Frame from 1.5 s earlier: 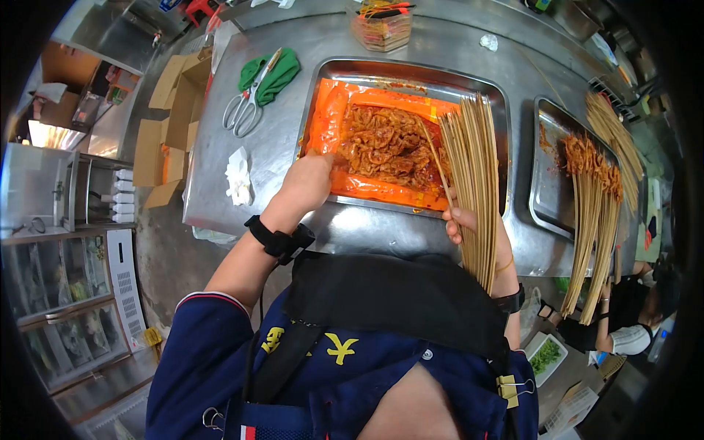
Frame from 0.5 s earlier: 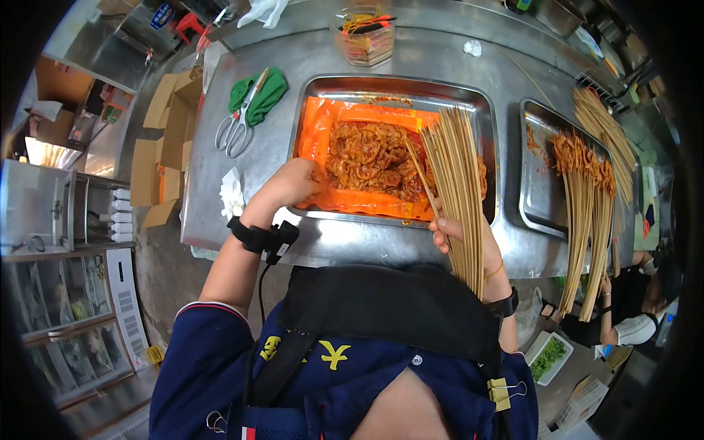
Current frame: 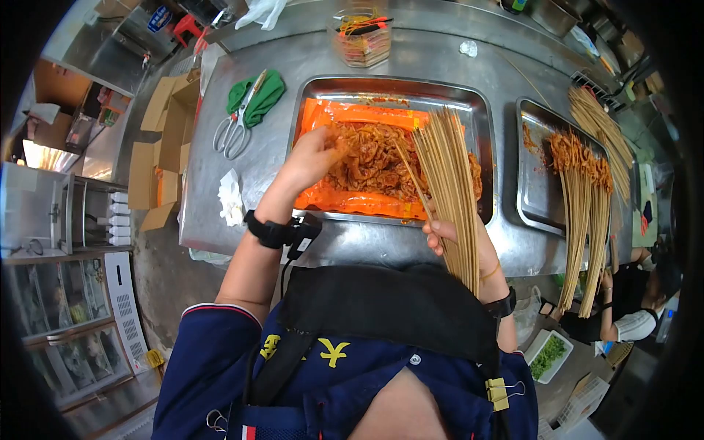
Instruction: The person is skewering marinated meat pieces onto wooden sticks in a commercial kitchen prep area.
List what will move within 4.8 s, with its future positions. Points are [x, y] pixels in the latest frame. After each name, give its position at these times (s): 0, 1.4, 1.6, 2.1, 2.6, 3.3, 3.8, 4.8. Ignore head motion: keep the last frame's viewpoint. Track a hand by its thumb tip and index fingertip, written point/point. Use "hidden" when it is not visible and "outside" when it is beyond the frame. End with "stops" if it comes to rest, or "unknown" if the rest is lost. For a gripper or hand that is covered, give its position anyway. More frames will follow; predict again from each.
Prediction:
bundle of wooden skewers: [454, 196] [432, 197] [430, 198] [426, 196] [427, 195] [433, 196] stops
single wooden skewer: [416, 185] [393, 193] [393, 195] [395, 200] [392, 197] [395, 196] [398, 201] [407, 204]
marinated meat piece: [340, 147] [363, 158] [364, 158] [374, 171] [368, 163] [369, 162] [373, 165] [390, 175]
left hand: [345, 149]/[344, 141] [360, 147]/[368, 146] [363, 150]/[369, 148] [373, 160]/[377, 157] [357, 144]/[364, 140] [352, 145]/[367, 145] [369, 159]/[370, 154] [387, 166]/[377, 151]
right hand: [433, 219]/[429, 207] [416, 227]/[412, 215] [415, 227]/[412, 215] [413, 226]/[410, 216] [414, 225]/[409, 211] [416, 226]/[411, 215] stops

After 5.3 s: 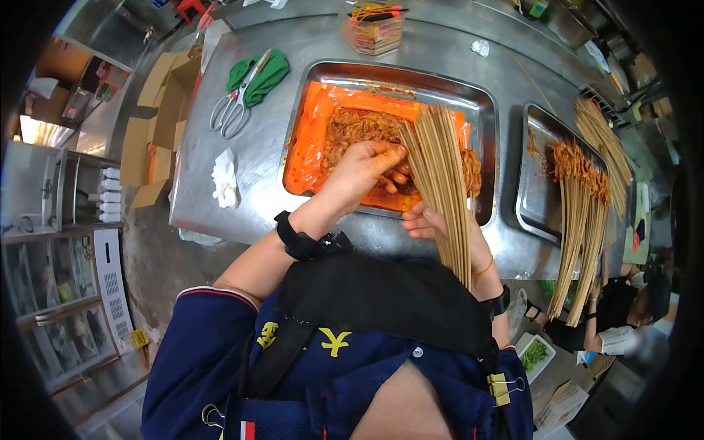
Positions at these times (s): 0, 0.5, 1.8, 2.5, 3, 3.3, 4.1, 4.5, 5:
marinated meat piece: hidden hidden [363, 148] [368, 138] [369, 145] [380, 160] [373, 148] [375, 147] [380, 166]
left hand: [402, 154]/[409, 155] [394, 162]/[395, 166] [356, 142]/[367, 136] [367, 136]/[374, 133] [370, 140]/[375, 138] [381, 155]/[388, 154] [361, 132]/[372, 129] [364, 129]/[374, 129] [374, 143]/[384, 142]
right hand: [429, 208]/[416, 206] [421, 213]/[419, 210] [421, 216]/[420, 211] stops

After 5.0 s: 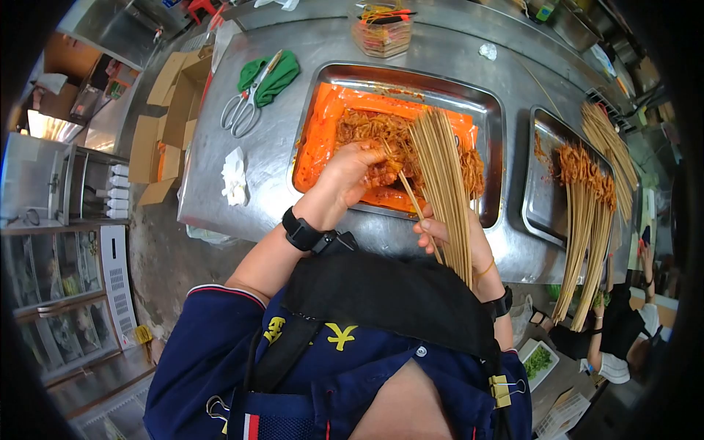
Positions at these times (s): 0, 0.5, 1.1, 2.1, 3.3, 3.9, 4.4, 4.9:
left hand: [383, 143]/[392, 143] [372, 131]/[384, 131] [379, 133]/[380, 126] [398, 159]/[397, 153] [404, 148]/[409, 157] [402, 154]/[407, 156] [396, 153]/[400, 160] [370, 144]/[371, 147]
right hand: [425, 218]/[425, 213] [427, 218]/[426, 212] [425, 218]/[424, 212] [425, 215]/[426, 211] [431, 205]/[417, 207] [424, 214]/[417, 207] [426, 213]/[424, 208] [432, 214]/[431, 210]

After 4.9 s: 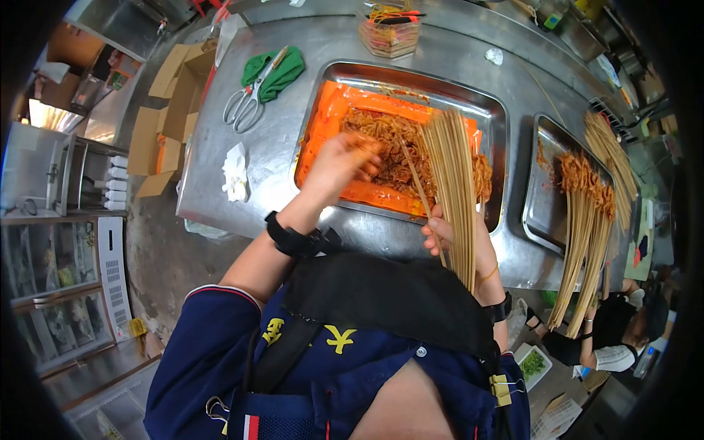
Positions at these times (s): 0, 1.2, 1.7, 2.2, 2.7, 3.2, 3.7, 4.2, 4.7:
bundle of wooden skewers: [455, 196] [447, 196] [443, 194] [440, 194] [441, 194] [444, 195] stops
single wooden skewer: [422, 196] [413, 196] [411, 197] [408, 198] [408, 196] [411, 196] [411, 198] [421, 206] [420, 204]
marinated meat piece: hidden [381, 138] [384, 146] [385, 152] [381, 152] [386, 148] [391, 153] [410, 177] [406, 175]
left hand: [375, 145]/[375, 148] [379, 140]/[385, 134] [379, 138]/[385, 137] [382, 146]/[387, 143] [375, 131]/[380, 128] [374, 134]/[385, 136] [386, 152]/[392, 144] [406, 164]/[409, 159] [396, 154]/[398, 149]

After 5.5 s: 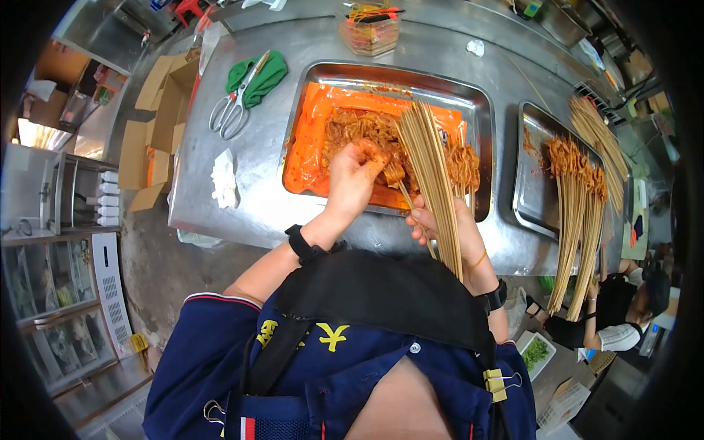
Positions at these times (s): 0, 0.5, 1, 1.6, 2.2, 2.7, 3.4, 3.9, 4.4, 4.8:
bundle of wooden skewers: [435, 187] [437, 187] [446, 185] [443, 185] [441, 187] [463, 186] [464, 186] [436, 188] stops
single wooden skewer: hidden hidden hidden [413, 174] [410, 187] [427, 169] [428, 171] [394, 180] stops
left hand: [385, 154]/[384, 149] [394, 159]/[400, 153] [418, 156]/[418, 159] [406, 151]/[408, 158] [397, 152]/[398, 155] [365, 117]/[364, 120] [366, 135]/[370, 128] [355, 130]/[368, 131] [355, 120]/[367, 119] [354, 122]/[365, 119]
right hand: [416, 208]/[416, 205] [420, 206]/[418, 200] [431, 206]/[418, 199] [425, 202]/[415, 200] [424, 205]/[422, 208] [439, 205]/[440, 199] [444, 207]/[442, 203] [418, 212]/[415, 209] stops

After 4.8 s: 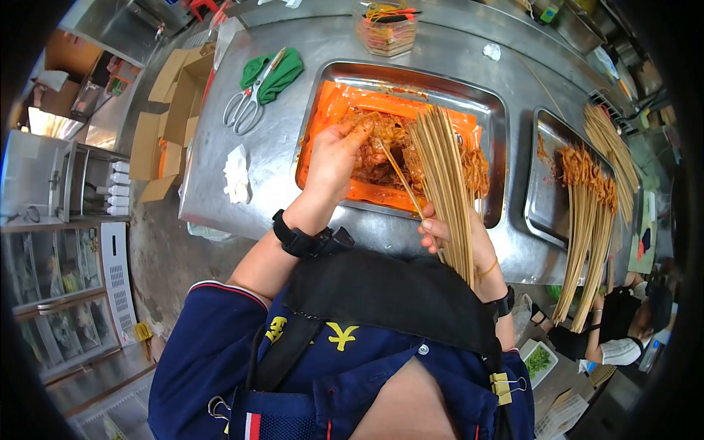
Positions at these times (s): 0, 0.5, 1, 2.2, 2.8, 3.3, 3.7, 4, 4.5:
single wooden skewer: [405, 184] [409, 186] [406, 186] [410, 187] [420, 194] [424, 184] [423, 184] [421, 183] [415, 186]
marinated meat piece: [377, 134] [393, 153] [381, 143] [390, 145] [417, 178] [423, 177] [423, 177] [421, 178] [415, 182]
marinated meat piece: hidden hidden hidden hidden hidden hidden hidden [340, 159] [381, 142]
left hand: [370, 123]/[381, 120] [389, 150]/[395, 148] [370, 131]/[378, 127] [389, 141]/[395, 133] [410, 175]/[419, 168] [337, 149]/[337, 141] [329, 167]/[327, 160] [343, 156]/[344, 152] [379, 145]/[389, 139]
right hand: [427, 219]/[425, 214] [428, 216]/[425, 211] [427, 218]/[425, 213] [429, 218]/[427, 213] [432, 216]/[432, 210] [437, 213]/[438, 206] [438, 213]/[439, 207] [437, 214]/[436, 209] [432, 217]/[432, 213]

